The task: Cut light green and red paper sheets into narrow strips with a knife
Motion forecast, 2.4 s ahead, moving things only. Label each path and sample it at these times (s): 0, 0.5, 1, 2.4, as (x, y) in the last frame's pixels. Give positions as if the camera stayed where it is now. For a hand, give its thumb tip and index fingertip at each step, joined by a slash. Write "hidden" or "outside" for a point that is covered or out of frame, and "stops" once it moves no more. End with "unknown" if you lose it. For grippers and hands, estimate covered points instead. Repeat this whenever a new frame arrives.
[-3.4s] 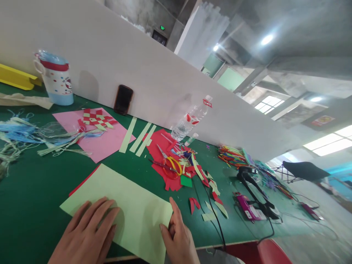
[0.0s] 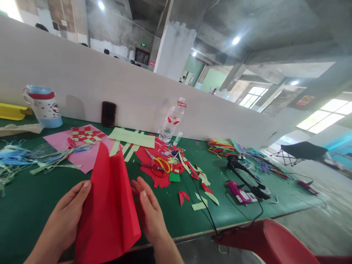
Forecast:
left hand: (98, 180)/(93, 183) (96, 202)/(89, 194) unknown
right hand: (140, 192)/(135, 179) (115, 209)/(121, 189) (135, 216)/(133, 189) (140, 257)/(135, 228)

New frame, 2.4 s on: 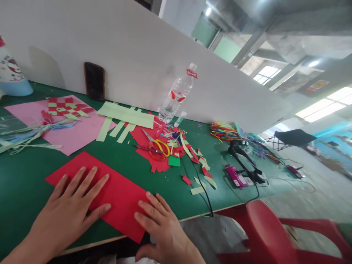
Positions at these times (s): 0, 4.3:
red paper sheet: (105, 193) (76, 195)
right hand: (136, 241)/(131, 215) (123, 197)/(114, 195)

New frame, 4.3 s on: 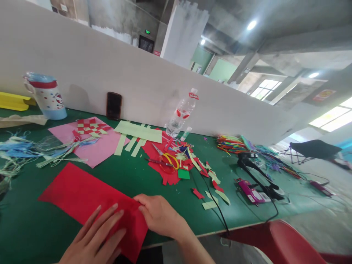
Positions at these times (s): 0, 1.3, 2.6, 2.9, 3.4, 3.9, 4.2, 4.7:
small pink craft knife: (159, 163) (162, 161) (179, 235) (173, 237) (167, 237) (162, 237) (162, 224) (164, 209)
right hand: (139, 208)/(130, 206) (167, 167)/(161, 162) (184, 240)/(176, 241) (179, 240)/(168, 236) (177, 239)/(168, 236) (170, 238)/(162, 236) (168, 228)/(163, 224) (170, 213)/(166, 209)

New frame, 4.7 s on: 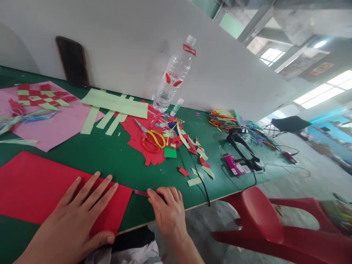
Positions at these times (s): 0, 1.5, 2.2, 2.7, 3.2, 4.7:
red paper sheet: (63, 194) (63, 194) (63, 194) (63, 194) (66, 196) (66, 200)
small pink craft knife: (142, 194) (141, 191) (140, 192) (141, 191) (141, 195) (138, 201)
left hand: (113, 233)/(116, 187) (111, 236)/(117, 190) (103, 213)/(110, 191) (105, 217)/(104, 186) (104, 221)/(104, 188) (105, 228)/(103, 192)
right hand: (152, 194)/(147, 190) (151, 189)/(145, 187) (150, 190)/(144, 188) (150, 189)/(145, 187) (149, 193)/(145, 191) (147, 201)/(143, 199)

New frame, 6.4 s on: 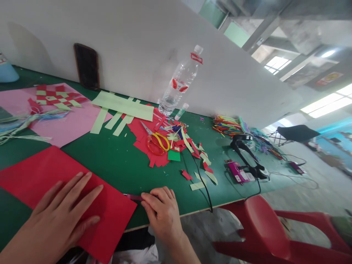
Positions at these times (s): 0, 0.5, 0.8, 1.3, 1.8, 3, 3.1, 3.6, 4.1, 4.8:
red paper sheet: (74, 198) (74, 198) (76, 199) (76, 200) (76, 200) (76, 200) (76, 200) (80, 202) (80, 203) (84, 210)
small pink craft knife: (136, 197) (134, 197) (132, 199) (133, 198) (132, 198) (132, 199) (131, 199) (129, 197) (126, 196) (126, 202)
left hand: (95, 214)/(100, 186) (98, 216)/(97, 181) (97, 217)/(98, 183) (98, 217)/(99, 182) (98, 218)/(98, 182) (98, 221)/(100, 184) (99, 221)/(100, 184) (98, 222)/(102, 186) (100, 224)/(103, 187) (96, 223)/(97, 184)
right hand: (145, 198)/(141, 196) (142, 196)/(138, 195) (140, 199)/(137, 197) (141, 197)/(137, 196) (141, 197)/(136, 196) (143, 199)/(138, 198) (142, 200)/(137, 199) (139, 197)/(134, 197) (134, 196)/(131, 195) (135, 202)/(132, 201)

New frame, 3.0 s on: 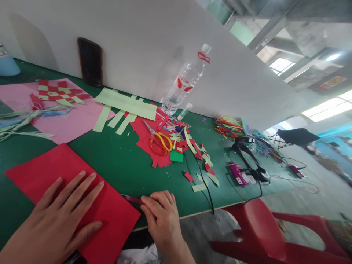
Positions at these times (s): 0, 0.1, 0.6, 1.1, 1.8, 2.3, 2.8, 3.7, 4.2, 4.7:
red paper sheet: (79, 200) (79, 200) (82, 201) (83, 203) (86, 210) (86, 210) (86, 210) (86, 210) (87, 218) (87, 217)
small pink craft knife: (135, 199) (133, 200) (131, 198) (128, 196) (128, 203) (126, 201) (126, 198) (122, 195) (127, 203) (126, 203)
left hand: (101, 221)/(102, 184) (101, 221)/(102, 184) (100, 222)/(105, 186) (102, 224)/(106, 187) (98, 223)/(100, 184) (99, 223)/(100, 184) (99, 224)/(100, 184) (99, 224)/(100, 184) (94, 219)/(96, 190) (95, 221)/(98, 188)
right hand: (146, 200)/(141, 199) (144, 201)/(140, 200) (141, 198)/(137, 198) (137, 197)/(134, 195) (138, 203)/(134, 202) (136, 200)/(132, 199) (135, 199)/(131, 198) (132, 197)/(128, 195) (137, 204)/(132, 203) (135, 205)/(129, 203)

